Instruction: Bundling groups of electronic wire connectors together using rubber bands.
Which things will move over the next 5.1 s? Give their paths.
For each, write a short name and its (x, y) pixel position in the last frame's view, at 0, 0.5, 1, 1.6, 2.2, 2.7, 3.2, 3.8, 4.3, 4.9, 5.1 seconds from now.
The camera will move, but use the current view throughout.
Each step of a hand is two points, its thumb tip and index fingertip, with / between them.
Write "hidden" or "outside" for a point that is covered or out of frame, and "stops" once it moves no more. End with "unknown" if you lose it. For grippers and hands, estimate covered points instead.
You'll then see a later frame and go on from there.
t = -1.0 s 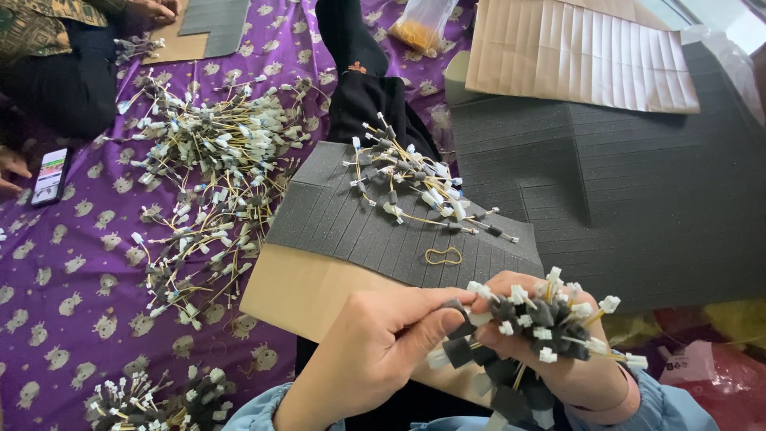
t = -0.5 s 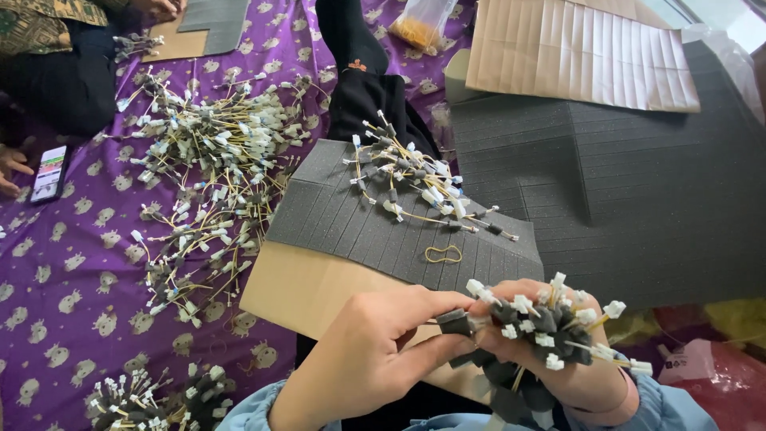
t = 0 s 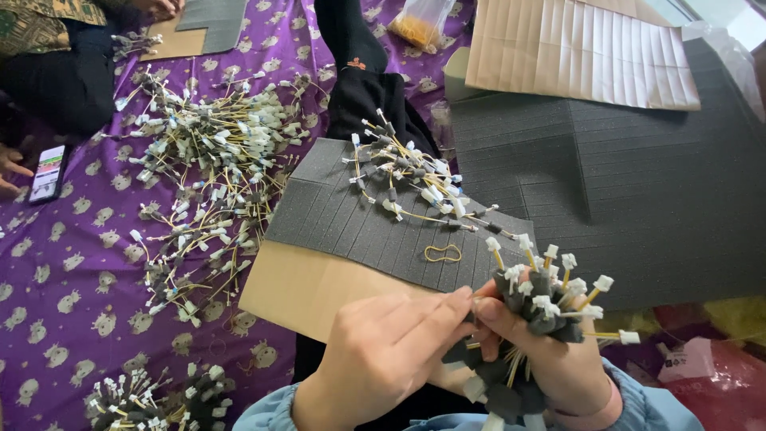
bundle of wire connectors: (533, 323) (541, 318) (582, 305) (545, 307) (607, 313) (606, 316) (606, 316) (602, 317) (592, 316) (639, 319) (716, 317)
yellow wire with white connectors: (461, 311) (415, 293) hidden hidden hidden hidden hidden hidden hidden hidden hidden
yellow wire with white connectors: hidden hidden hidden (471, 232) (524, 268) (519, 272) (518, 271) (513, 272) (505, 274) (500, 281) (566, 268)
gray foam strip: hidden hidden hidden hidden (508, 358) (508, 358) (509, 364) (504, 364) (510, 348) (483, 354) (478, 348)
left hand: (463, 329)/(465, 294) (355, 321)/(358, 307) (431, 225)/(437, 217) (466, 227)/(468, 228) (499, 347)/(500, 321) (490, 359)/(511, 363) (516, 369)/(513, 357) (508, 345)/(504, 337) (495, 342)/(490, 302) (500, 350)/(502, 316) (496, 340)/(486, 303)
right hand: (487, 304)/(481, 297) (507, 280)/(500, 257) (548, 292)/(539, 277) (516, 290)/(507, 256) (585, 294)/(565, 291) (579, 293)/(567, 294) (578, 295)/(570, 297) (574, 294)/(563, 292) (566, 298)/(554, 294) (599, 304)/(583, 281) (590, 300)/(581, 274)

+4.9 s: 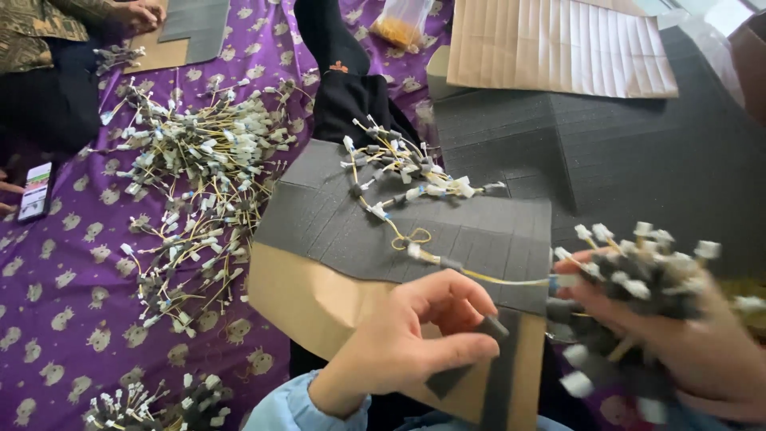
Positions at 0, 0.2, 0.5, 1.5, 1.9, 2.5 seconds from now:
bundle of wire connectors: (628, 311) (703, 306) (575, 311) (545, 339) (543, 322) (533, 318)
yellow wire with white connectors: (488, 278) (554, 263) (447, 263) (417, 256) (414, 283) (409, 254)
gray foam strip: (469, 356) (464, 351) (462, 325) (432, 335) (441, 310) (455, 281)
left hand: (486, 351)/(487, 316) (481, 342)/(470, 304) (470, 312)/(437, 273) (461, 306)/(433, 248) (461, 325)/(443, 215) (446, 306)/(410, 188)
right hand: (587, 297)/(572, 274) (578, 294)/(569, 268) (527, 302)/(531, 274) (527, 315)/(497, 295) (495, 327)/(497, 299) (487, 303)/(504, 279)

